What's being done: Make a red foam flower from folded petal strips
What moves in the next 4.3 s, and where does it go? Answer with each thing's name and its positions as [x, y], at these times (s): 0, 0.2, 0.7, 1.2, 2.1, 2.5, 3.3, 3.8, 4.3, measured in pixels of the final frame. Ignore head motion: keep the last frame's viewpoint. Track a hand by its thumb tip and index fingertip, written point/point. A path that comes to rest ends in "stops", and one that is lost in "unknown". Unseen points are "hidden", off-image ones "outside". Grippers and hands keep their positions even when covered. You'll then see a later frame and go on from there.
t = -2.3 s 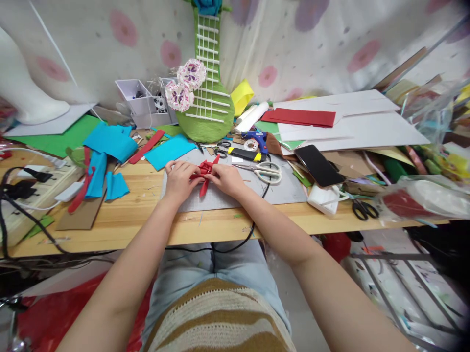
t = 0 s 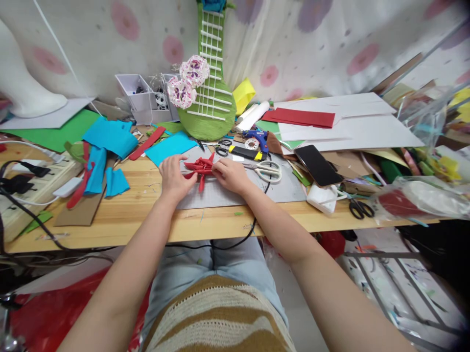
red foam flower: [203, 167] [203, 165] [189, 157] [189, 159] [191, 153] [190, 153] [193, 157] stops
thin wooden stick: hidden hidden [209, 171] [214, 165] [214, 160] [209, 162] [198, 166] [196, 174] [198, 172]
left hand: [194, 172]/[187, 160] [203, 174]/[196, 177] [182, 163]/[181, 166] [166, 166]/[167, 157] [180, 174]/[182, 164] [195, 171]/[185, 153] [173, 171]/[170, 156] [190, 176]/[192, 169] [191, 176]/[195, 173]
right hand: [214, 172]/[212, 172] [213, 171]/[212, 171] [223, 174]/[221, 174] [225, 170]/[225, 168] [221, 165]/[221, 168] [218, 166]/[216, 168] [214, 165]/[213, 166] [206, 172]/[204, 173] [205, 172]/[203, 173]

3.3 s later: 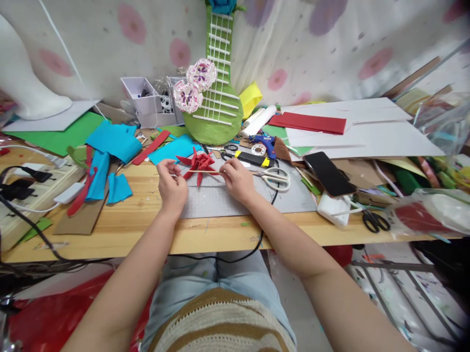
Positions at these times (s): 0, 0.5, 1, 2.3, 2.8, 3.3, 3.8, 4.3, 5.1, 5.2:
red foam flower: [198, 163] [198, 162] [197, 163] [212, 172] [211, 170] [205, 168] [199, 165] [198, 165] [193, 163] [193, 163]
thin wooden stick: [203, 172] [201, 180] [203, 178] [218, 170] [220, 172] [218, 172] [210, 179] [207, 182] [199, 179] [198, 179]
left hand: [178, 178]/[175, 162] [195, 182]/[197, 175] [196, 182]/[200, 179] [219, 173]/[214, 175] [214, 172]/[211, 177] [197, 169]/[210, 167] [201, 186]/[204, 174] [199, 184]/[201, 174] [194, 181]/[195, 176] [195, 181]/[195, 176]
right hand: [220, 171]/[219, 172] [211, 178]/[210, 179] [210, 178]/[208, 179] [219, 176]/[218, 174] [226, 176]/[225, 176] [228, 165]/[227, 174] [215, 176]/[221, 177] [209, 181]/[210, 179] [200, 178]/[200, 181] [200, 178]/[202, 181]

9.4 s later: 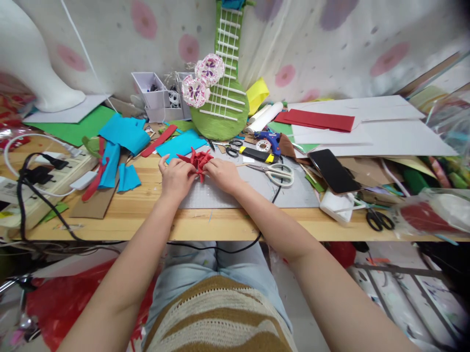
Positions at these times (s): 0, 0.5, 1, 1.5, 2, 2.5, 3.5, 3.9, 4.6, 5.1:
left hand: [197, 172]/[196, 173] [194, 170]/[196, 169] [205, 172]/[202, 177] [204, 173]/[200, 170] [201, 171]/[200, 172] [203, 173]/[200, 173] [200, 173]/[198, 174] [207, 171]/[203, 171] [198, 169]/[199, 167] [201, 171]/[200, 171]
right hand: [201, 172]/[205, 171] [203, 170]/[206, 169] [205, 166]/[207, 166] [208, 170]/[210, 169] [208, 171]/[210, 171] [208, 172]/[211, 171] [208, 172]/[211, 170] [209, 168]/[209, 168] [211, 167]/[211, 166] [209, 172]/[210, 172]

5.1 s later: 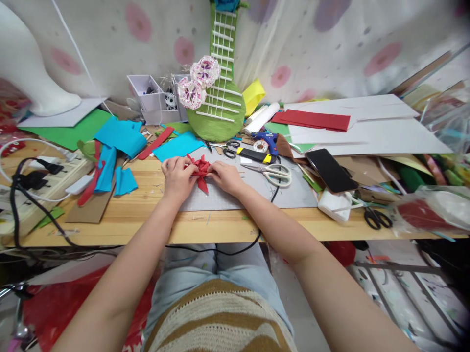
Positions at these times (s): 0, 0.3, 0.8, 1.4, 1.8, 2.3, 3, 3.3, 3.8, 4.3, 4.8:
red foam flower: [201, 169] [199, 167] [199, 168] [199, 164] [197, 160] [199, 164] [200, 167] stops

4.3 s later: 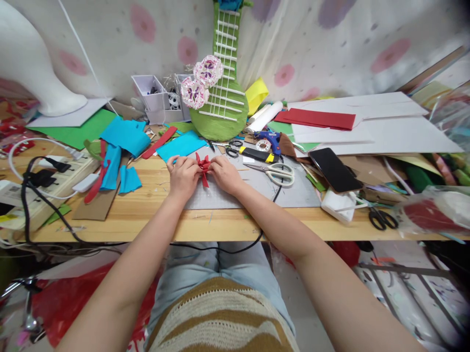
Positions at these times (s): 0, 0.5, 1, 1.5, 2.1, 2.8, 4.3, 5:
thin wooden stick: hidden hidden hidden hidden hidden [227, 147] [214, 158] [228, 142]
left hand: [201, 169]/[202, 173] [203, 171]/[203, 172] [203, 172]/[202, 174] [207, 173]/[206, 175] [206, 176]/[204, 175] [193, 171]/[195, 164] [197, 169]/[203, 159] [192, 173]/[192, 168]
right hand: [205, 171]/[207, 172] [206, 171]/[208, 172] [205, 173]/[206, 172] [207, 171]/[207, 174] [209, 171]/[213, 174] [234, 156]/[241, 160] [216, 166]/[214, 161] [233, 148]/[231, 153]

